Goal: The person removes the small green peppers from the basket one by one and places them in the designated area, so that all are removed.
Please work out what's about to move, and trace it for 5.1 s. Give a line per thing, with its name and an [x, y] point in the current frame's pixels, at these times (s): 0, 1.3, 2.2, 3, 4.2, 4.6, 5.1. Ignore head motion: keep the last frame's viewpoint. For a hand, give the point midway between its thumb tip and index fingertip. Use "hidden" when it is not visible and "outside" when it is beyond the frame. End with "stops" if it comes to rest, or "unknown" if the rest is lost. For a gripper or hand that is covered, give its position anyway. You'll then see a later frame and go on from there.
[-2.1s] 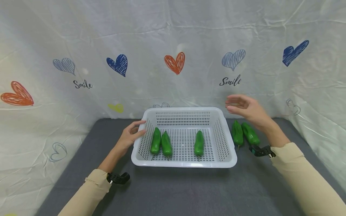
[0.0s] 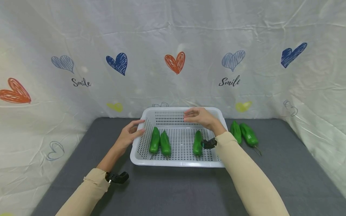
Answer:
right hand: [183, 117] [183, 125] [182, 128] [183, 132] stops

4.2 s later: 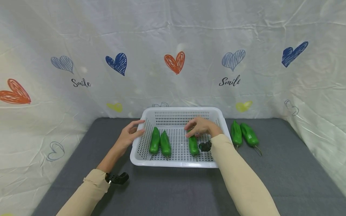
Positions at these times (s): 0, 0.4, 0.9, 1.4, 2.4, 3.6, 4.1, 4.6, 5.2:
small green pepper: [193, 144] [192, 144] [192, 144] [193, 142] [191, 134] [188, 125] [194, 121] [204, 119] [229, 119]
right hand: [184, 133] [183, 134] [183, 134] [183, 133] [181, 124] [182, 111] [186, 106] [198, 102] [223, 103]

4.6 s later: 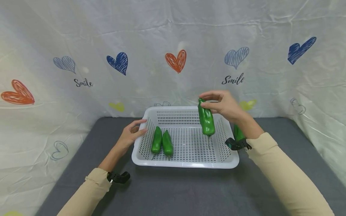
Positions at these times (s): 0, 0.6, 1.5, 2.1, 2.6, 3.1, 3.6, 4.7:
small green pepper: [206, 119] [230, 118] [267, 126] [277, 134] [275, 135] [274, 135] [272, 135] [268, 137]
right hand: [200, 102] [225, 102] [265, 109] [274, 117] [273, 120] [271, 120] [268, 121] [263, 124]

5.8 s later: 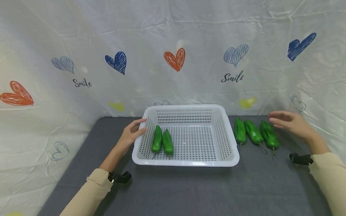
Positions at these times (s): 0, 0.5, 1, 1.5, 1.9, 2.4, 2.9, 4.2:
right hand: [270, 118] [269, 113] [255, 112] [238, 103] [218, 95] [193, 96] [174, 105] [163, 129]

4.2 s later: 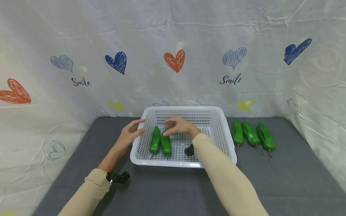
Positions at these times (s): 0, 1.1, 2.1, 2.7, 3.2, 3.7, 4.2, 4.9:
small green pepper: [166, 144] [167, 144] [170, 135] [192, 117] [223, 116] [233, 123] [251, 128] [282, 135]
white plastic basket: [183, 137] [183, 137] [183, 137] [174, 137] stops
left hand: [143, 125] [143, 125] [143, 125] [134, 126] stops
right hand: [162, 129] [161, 134] [164, 124] [187, 103] [219, 101] [231, 107] [251, 112] [279, 120]

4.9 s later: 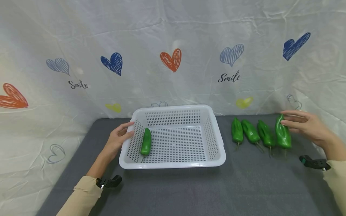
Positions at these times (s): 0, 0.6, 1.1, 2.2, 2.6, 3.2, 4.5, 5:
right hand: [280, 117] [279, 120] [276, 122] [281, 119] [278, 115] [256, 110] [194, 93] [171, 99]

